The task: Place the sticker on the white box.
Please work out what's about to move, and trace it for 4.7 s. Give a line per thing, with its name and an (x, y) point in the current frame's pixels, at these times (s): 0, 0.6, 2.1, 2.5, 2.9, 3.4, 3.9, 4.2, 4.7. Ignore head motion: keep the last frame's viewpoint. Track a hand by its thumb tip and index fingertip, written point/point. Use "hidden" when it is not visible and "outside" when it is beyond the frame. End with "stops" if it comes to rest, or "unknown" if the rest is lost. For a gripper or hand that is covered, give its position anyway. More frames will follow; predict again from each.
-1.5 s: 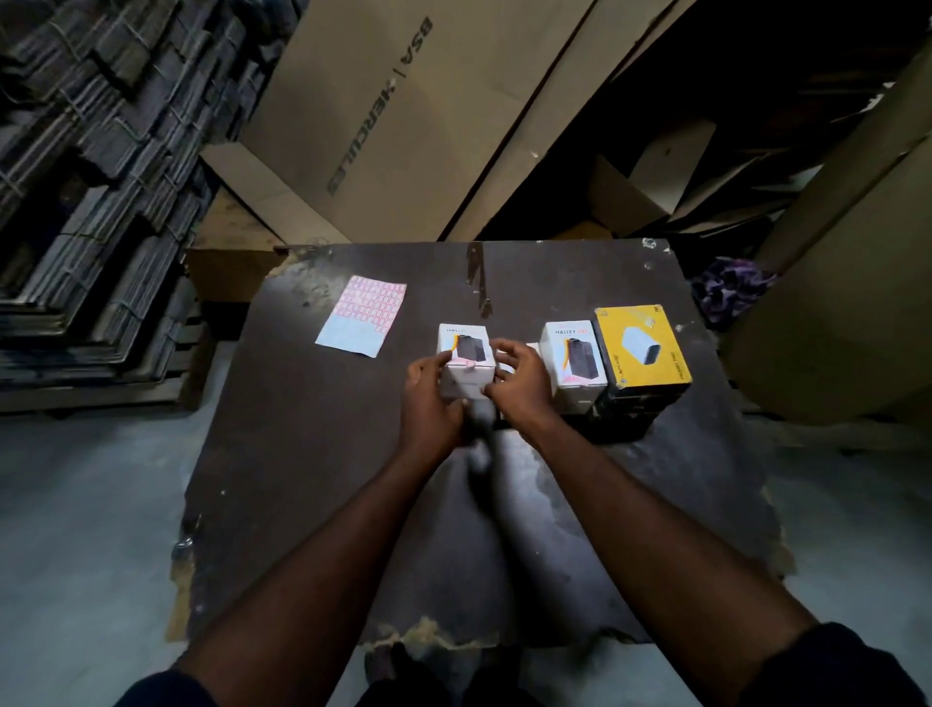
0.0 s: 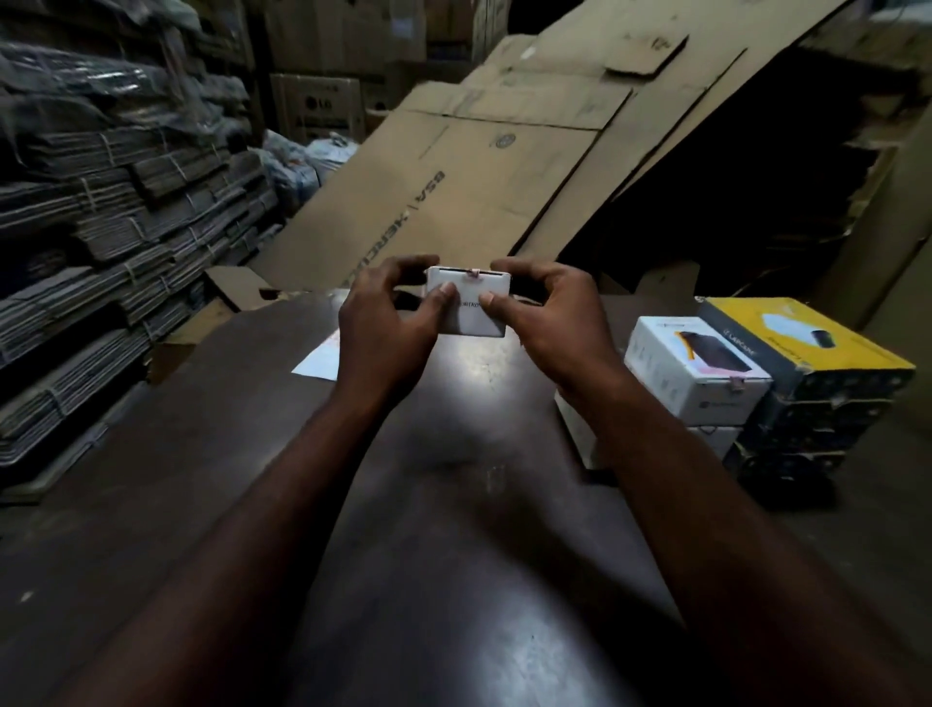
small white product box: (467, 300) (483, 319) (465, 311) (474, 325) (479, 332) (477, 340) (463, 357) (446, 348) (412, 333)
small red-bordered sticker: (475, 273) (489, 291) hidden hidden (492, 306) (483, 306) (486, 315) (494, 302) (459, 431)
left hand: (445, 282)/(434, 256) (474, 313)/(463, 282) (467, 341)/(457, 303) (480, 342)/(466, 306) (486, 334)/(462, 308) (473, 338)/(452, 323) (451, 396)/(449, 322) (436, 371)/(429, 307) (404, 351)/(388, 296)
right hand: (487, 295)/(496, 262) (492, 296)/(492, 282) (487, 302)/(485, 305) (501, 303)/(495, 314) (510, 299)/(495, 313) (493, 287)/(485, 315) (497, 307)/(485, 318) (497, 284)/(493, 305) (456, 420)/(470, 437)

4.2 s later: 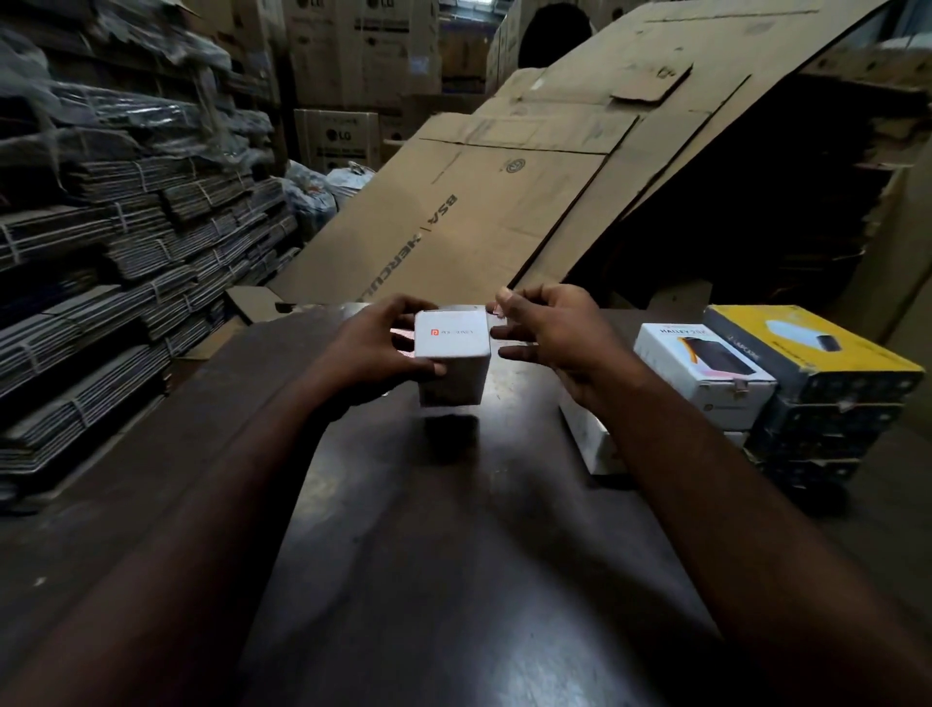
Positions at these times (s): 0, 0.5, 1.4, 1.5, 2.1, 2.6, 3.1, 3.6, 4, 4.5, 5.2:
small white product box: (451, 354) (414, 346) (431, 380) (434, 386) (430, 392) (434, 404) stops
sheet of red-bordered stickers: (334, 355) (334, 355) (334, 355) (334, 355) (334, 355) (375, 356) (375, 378) (301, 399) (322, 362) (384, 368) (369, 433)
small red-bordered sticker: (497, 308) (463, 435) (471, 443) (471, 443) (471, 443) hidden hidden hidden hidden hidden hidden
left hand: (441, 374)/(435, 314) (411, 355)/(396, 304) (424, 393)/(420, 337) (411, 407)/(423, 351) (379, 403)/(369, 362) (380, 381)/(326, 357) (381, 386)/(363, 401) (362, 407)/(326, 397) (356, 387)/(347, 364) (417, 382)/(328, 330) (399, 407)/(338, 350)
right hand: (499, 291)/(495, 311) (460, 424)/(473, 441) (486, 419)/(490, 422) (500, 376)/(501, 387) (446, 383)/(465, 349) (430, 429)/(434, 385) (432, 409)/(440, 383) (428, 411)/(432, 391) (418, 388)/(424, 391) (451, 384)/(450, 370) (452, 413)/(463, 404)

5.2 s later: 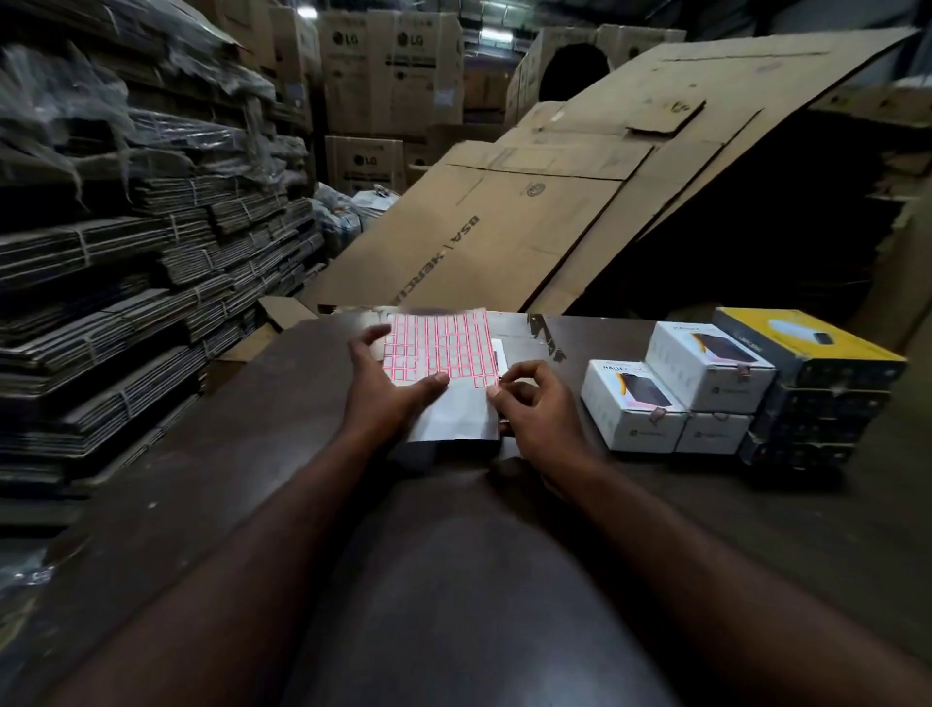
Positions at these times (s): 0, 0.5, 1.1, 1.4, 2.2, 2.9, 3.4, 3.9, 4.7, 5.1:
sheet of red-bordered stickers: (444, 375) (451, 378) (467, 386) (467, 384) (475, 349) (474, 368) (479, 360) (484, 367) (482, 393) (472, 388)
left hand: (444, 384)/(394, 333) (460, 406)/(454, 357) (461, 400)/(453, 349) (457, 400)/(449, 343) (487, 376)/(476, 351) (475, 374)/(471, 365) (478, 366)/(474, 368) (476, 370)/(472, 361) (471, 380)/(471, 382) (466, 377)/(459, 375)
right hand: (490, 390)/(500, 381) (485, 398)/(495, 368) (486, 388)/(492, 370) (496, 379)/(497, 370) (493, 375)/(507, 362) (481, 386)/(486, 379) (485, 384)/(491, 376) (490, 380)/(494, 375) stops

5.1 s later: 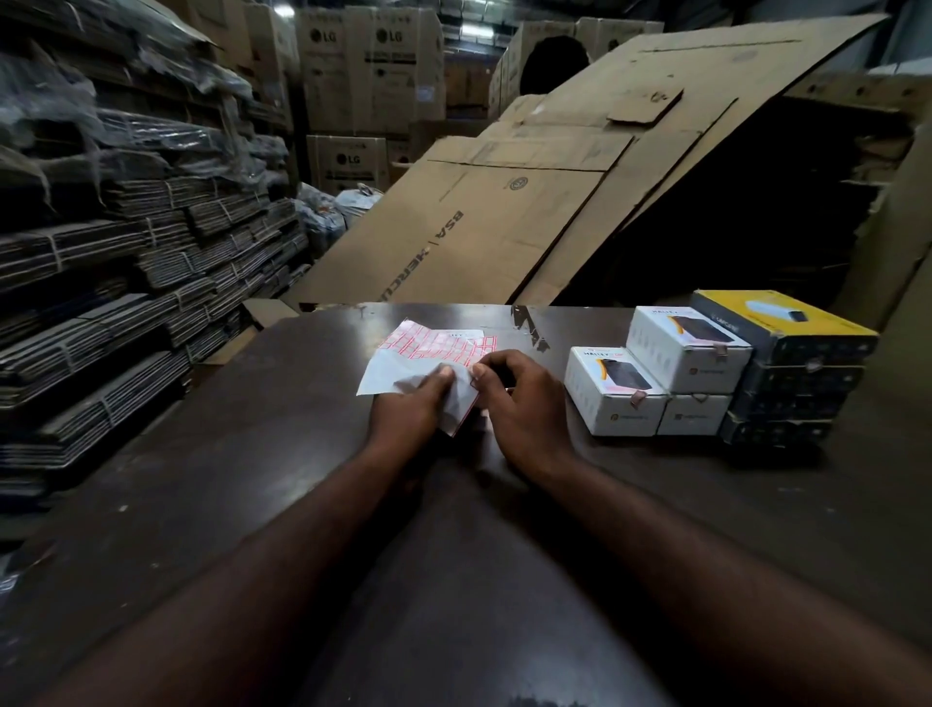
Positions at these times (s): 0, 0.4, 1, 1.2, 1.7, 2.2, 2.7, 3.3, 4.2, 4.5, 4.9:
small white product box: (465, 344) (465, 344) (465, 344) (465, 344) (465, 344) (465, 344) (447, 367) (459, 379) (457, 403) (459, 405) (468, 408)
sheet of red-bordered stickers: (428, 366) (418, 362) (369, 375) (370, 375) (343, 397) stops
small red-bordered sticker: (473, 373) (461, 381) (466, 373) (465, 373) (466, 370) (457, 373) (423, 363) (443, 364) (452, 380) (453, 388) hidden
left hand: (444, 367)/(438, 366) (440, 366)/(436, 366) (389, 374)/(400, 378) (382, 372)/(400, 402) (400, 345)/(434, 366) (453, 370)/(452, 378) (424, 363)/(420, 372) (435, 361)/(435, 368) (443, 369)/(440, 372) (447, 379)/(448, 377) (450, 383)/(451, 374)
right hand: (477, 367)/(475, 370) (473, 373)/(469, 371) (477, 375)/(467, 368) (475, 377)/(466, 369) (473, 367)/(468, 366) (459, 380)/(468, 362) (467, 400)/(481, 339) (473, 392)/(474, 356) (457, 400)/(459, 380) (461, 394)/(459, 377) (468, 396)/(459, 379)

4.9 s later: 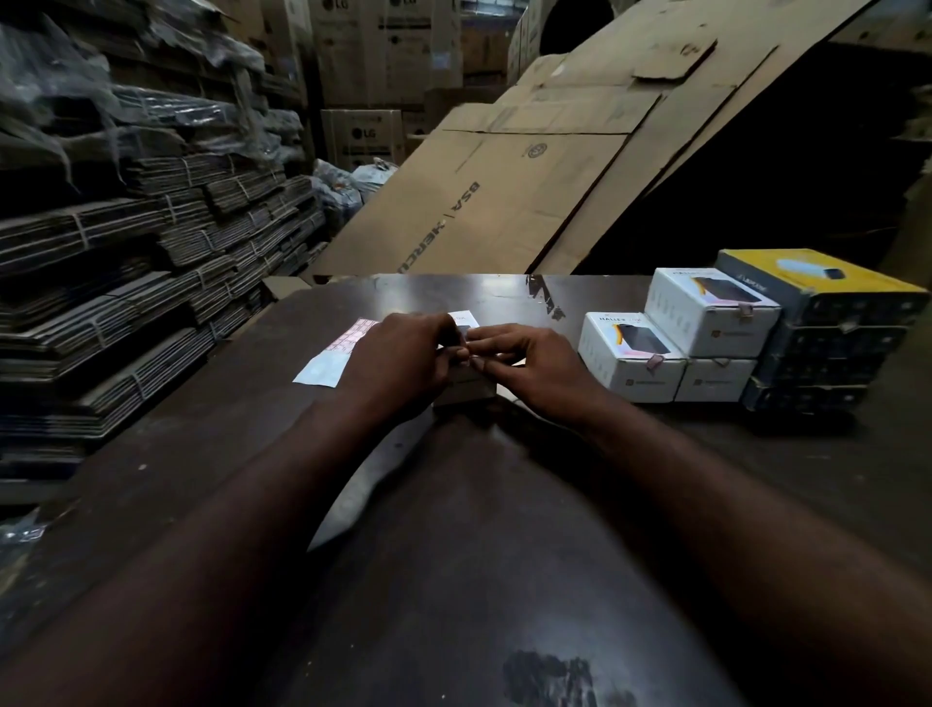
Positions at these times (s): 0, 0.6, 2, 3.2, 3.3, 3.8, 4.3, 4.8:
small white product box: (465, 359) (466, 356) (457, 357) (459, 360) (459, 360) (459, 358) (470, 324) (464, 335)
small red-bordered sticker: hidden hidden (464, 356) (458, 360) (460, 360) (460, 364) (477, 374) hidden
left hand: (458, 347)/(460, 339) (469, 349)/(465, 339) (468, 345)/(443, 327) (471, 373)/(458, 340) (472, 376)/(459, 337) (433, 341)/(439, 343) (454, 358)/(434, 333) (458, 339)/(427, 304)
right hand: (477, 361)/(468, 344) (473, 367)/(466, 344) (465, 367)/(466, 347) (480, 333)/(479, 341) (475, 336)/(479, 343) (464, 378)/(478, 343) (460, 388)/(493, 309) (474, 335)/(499, 290)

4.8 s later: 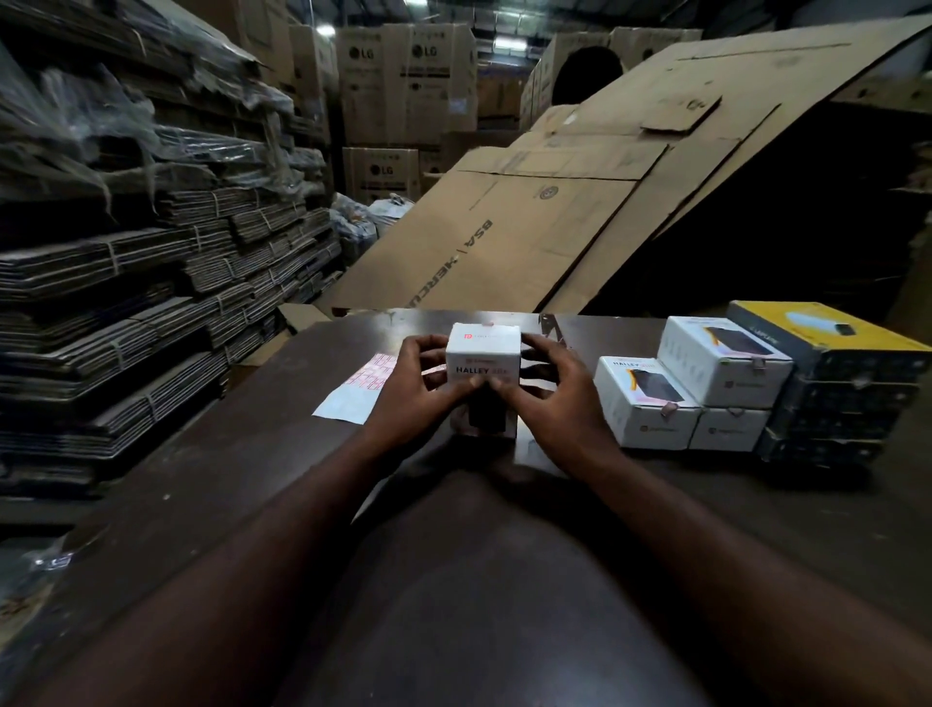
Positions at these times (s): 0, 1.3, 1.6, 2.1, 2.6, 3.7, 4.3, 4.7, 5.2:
small white product box: (484, 378) (506, 397) (506, 398) (495, 391) stops
left hand: (477, 380)/(448, 345) (478, 364)/(469, 341) (484, 371)/(477, 337) (493, 368)/(470, 325) (496, 362)/(487, 317) (491, 360)/(493, 342) stops
right hand: (493, 378)/(517, 334) (503, 371)/(534, 344) (514, 373)/(526, 322) (526, 348)/(521, 330) (513, 333)/(508, 332) (524, 338)/(514, 337) (524, 339)/(511, 328) (517, 337)/(514, 337) (514, 340)/(512, 340)

